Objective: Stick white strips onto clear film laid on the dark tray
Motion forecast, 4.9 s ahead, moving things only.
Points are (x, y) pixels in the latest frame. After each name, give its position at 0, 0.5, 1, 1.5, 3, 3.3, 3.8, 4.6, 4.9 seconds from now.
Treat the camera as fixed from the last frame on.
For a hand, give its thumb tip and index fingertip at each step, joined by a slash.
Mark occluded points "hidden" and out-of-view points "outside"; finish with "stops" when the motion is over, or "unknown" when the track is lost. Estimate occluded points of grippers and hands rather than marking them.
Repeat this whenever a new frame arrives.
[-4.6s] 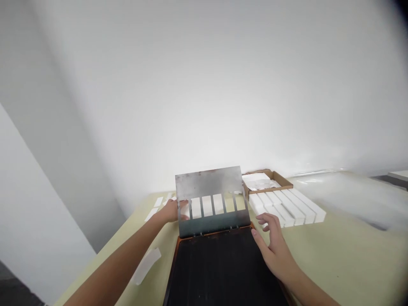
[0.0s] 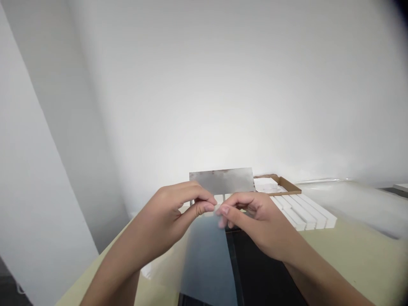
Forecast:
frosted translucent film sheet: (194, 259) (200, 256) (207, 256) (214, 271) (231, 279) (234, 282) (239, 275) (248, 280) (248, 284)
left hand: (211, 203)/(216, 211) (211, 215)/(215, 222) (215, 211)/(222, 217) (217, 219)/(240, 218) (220, 218)/(247, 219) (222, 222)/(246, 225) (214, 211)/(234, 216) (208, 213)/(238, 232) (204, 217)/(239, 242)
right hand: (221, 208)/(220, 224) (222, 208)/(222, 219) (226, 207)/(228, 219) (231, 212)/(233, 223) (237, 206)/(240, 223) (236, 206)/(240, 224) (252, 218)/(247, 227) (262, 215)/(289, 244) (270, 216)/(291, 244)

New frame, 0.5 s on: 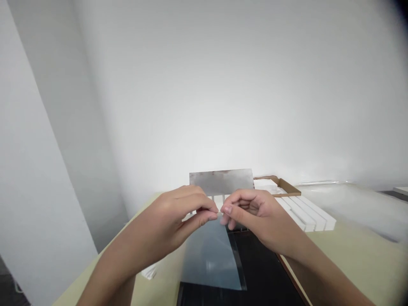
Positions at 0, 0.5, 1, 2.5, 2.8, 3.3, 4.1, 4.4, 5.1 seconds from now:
frosted translucent film sheet: (201, 255) (207, 255) (214, 269) (231, 277) (235, 280) (239, 273) (248, 277) (248, 282) (252, 283)
clear glossy backing film: hidden hidden hidden hidden hidden hidden (255, 223) (260, 228) (265, 227)
left hand: (211, 215)/(216, 222) (216, 211)/(222, 216) (217, 218)/(240, 218) (220, 218)/(248, 219) (222, 221)/(246, 224) (214, 210)/(234, 216) (209, 212)/(239, 231) (205, 216)/(240, 241) (219, 227)/(242, 251)
right hand: (223, 207)/(223, 218) (226, 207)/(228, 218) (232, 211)/(233, 222) (238, 205)/(240, 222) (237, 205)/(240, 223) (252, 217)/(247, 227) (263, 214)/(288, 243) (270, 215)/(290, 244) (278, 205)/(298, 236)

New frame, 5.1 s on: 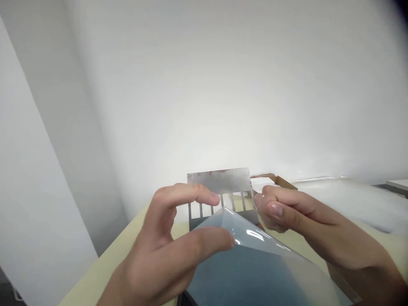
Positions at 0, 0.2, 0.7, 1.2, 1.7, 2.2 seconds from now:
frosted translucent film sheet: (239, 274) (241, 274) (245, 274) (253, 268) (260, 267) (262, 267)
clear glossy backing film: (254, 223) (258, 223) (268, 222) (296, 233) (314, 234) (313, 225)
left hand: (210, 224)/(230, 245) (211, 226)/(232, 247) (209, 228)/(233, 249) (197, 228)/(232, 254) unknown
right hand: (265, 201)/(285, 229) (269, 198)/(287, 227) (274, 195)/(293, 223) (290, 192)/(305, 228) (305, 180)/(315, 222) (318, 178)/(329, 214)

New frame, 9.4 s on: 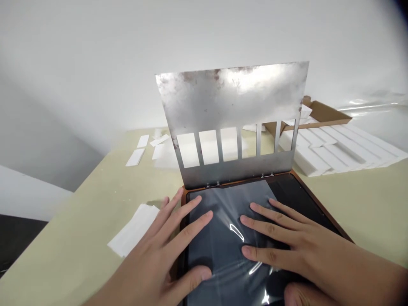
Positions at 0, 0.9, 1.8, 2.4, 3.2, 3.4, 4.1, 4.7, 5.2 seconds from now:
frosted translucent film sheet: (236, 242) (257, 238) (259, 234) (268, 231) (281, 222) stops
narrow translucent film strip: hidden (205, 277) (198, 289) (196, 278) (193, 277) (194, 273) (195, 259) (193, 256) (193, 254)
narrow translucent film strip: hidden (231, 270) (232, 267) (220, 253) (228, 274) (226, 269) (224, 256) (222, 255) (221, 254)
left hand: (203, 257)/(209, 215) (208, 298)/(216, 230) (199, 286)/(208, 226) (199, 270)/(206, 231) (192, 260)/(203, 227) (194, 261)/(204, 220) (193, 245)/(195, 209) (192, 242)/(194, 207) (193, 248)/(199, 216)
right hand: (282, 299)/(243, 256) outside outside/(247, 303) outside/(254, 253) outside/(235, 286) outside/(232, 269) outside/(232, 256) outside/(232, 247) outside/(231, 260)

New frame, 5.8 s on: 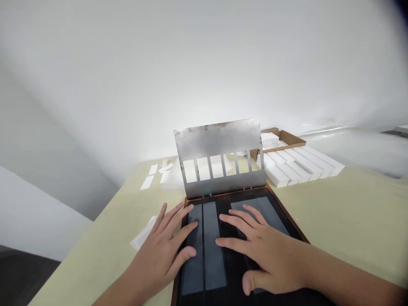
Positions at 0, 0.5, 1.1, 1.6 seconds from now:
left hand: (194, 251)/(199, 225) (199, 263)/(207, 225) (190, 247)/(200, 226) (184, 246)/(191, 233)
right hand: (242, 300)/(218, 243) (239, 270)/(222, 225) (250, 209)/(243, 202) (248, 214)/(244, 207)

